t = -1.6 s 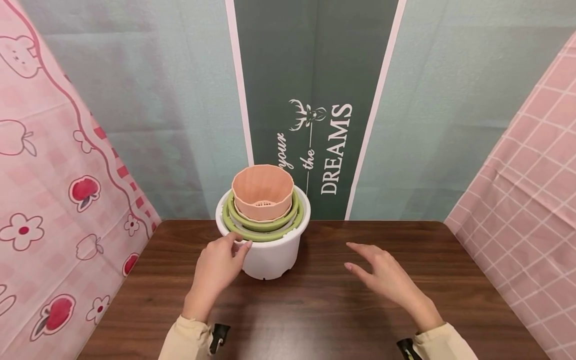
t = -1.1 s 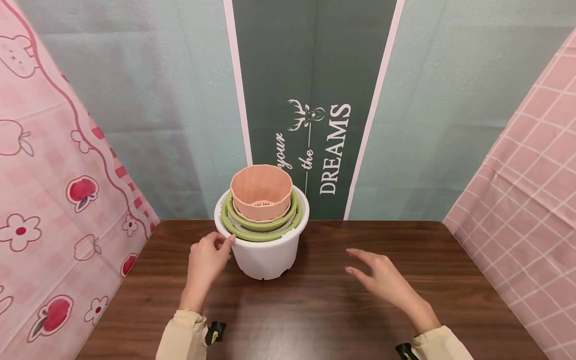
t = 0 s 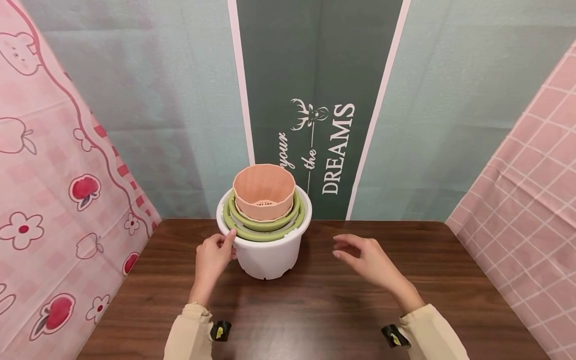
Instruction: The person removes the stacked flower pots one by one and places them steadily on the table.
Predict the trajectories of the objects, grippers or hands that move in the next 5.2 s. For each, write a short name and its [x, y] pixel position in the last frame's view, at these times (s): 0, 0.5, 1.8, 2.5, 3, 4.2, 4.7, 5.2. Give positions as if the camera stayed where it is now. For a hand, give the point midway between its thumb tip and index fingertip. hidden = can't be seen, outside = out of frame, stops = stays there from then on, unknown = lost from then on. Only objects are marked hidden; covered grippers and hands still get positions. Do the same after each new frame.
right hand: [340, 251] [333, 241] [311, 215] [303, 202] [297, 194] stops

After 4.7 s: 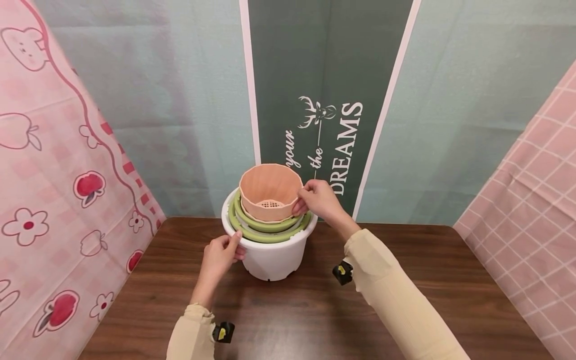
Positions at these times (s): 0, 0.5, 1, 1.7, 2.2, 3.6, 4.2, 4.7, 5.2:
peach plastic flower pot: [271, 193] [272, 189] [271, 186] [273, 181] [282, 178] [321, 172] [334, 172] [344, 174] [350, 183]
right hand: [303, 195] [306, 191] [307, 185] [311, 176] [322, 172] [358, 166] [373, 168] [382, 171] [387, 181]

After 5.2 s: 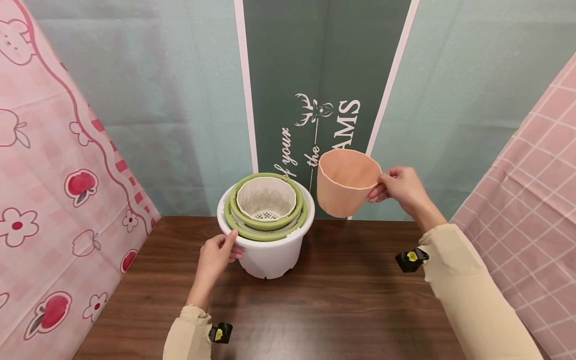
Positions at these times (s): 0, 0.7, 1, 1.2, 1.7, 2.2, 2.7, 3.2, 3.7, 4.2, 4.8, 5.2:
peach plastic flower pot: [347, 183] [339, 210] [338, 217] [336, 221] [331, 226] [329, 225] [327, 223] stops
right hand: [384, 181] [372, 212] [371, 220] [368, 223] [361, 230] [357, 229] [354, 226] [353, 224] [353, 225] [352, 225] [355, 223] [358, 218]

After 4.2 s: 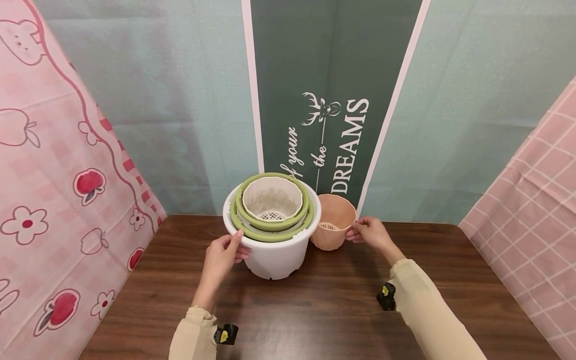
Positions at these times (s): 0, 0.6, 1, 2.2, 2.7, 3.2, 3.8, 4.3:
right hand: [360, 226] [363, 225] [365, 220] [358, 210] [354, 207] [347, 205] [335, 203] [323, 204]

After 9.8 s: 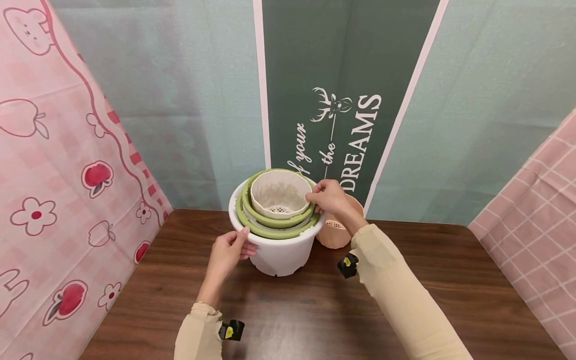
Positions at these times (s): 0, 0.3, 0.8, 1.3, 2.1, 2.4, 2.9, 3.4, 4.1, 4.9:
right hand: [316, 197] [318, 198] [318, 198] [320, 197] [320, 196] [320, 195] [319, 195] [319, 195] [321, 192] [325, 186]

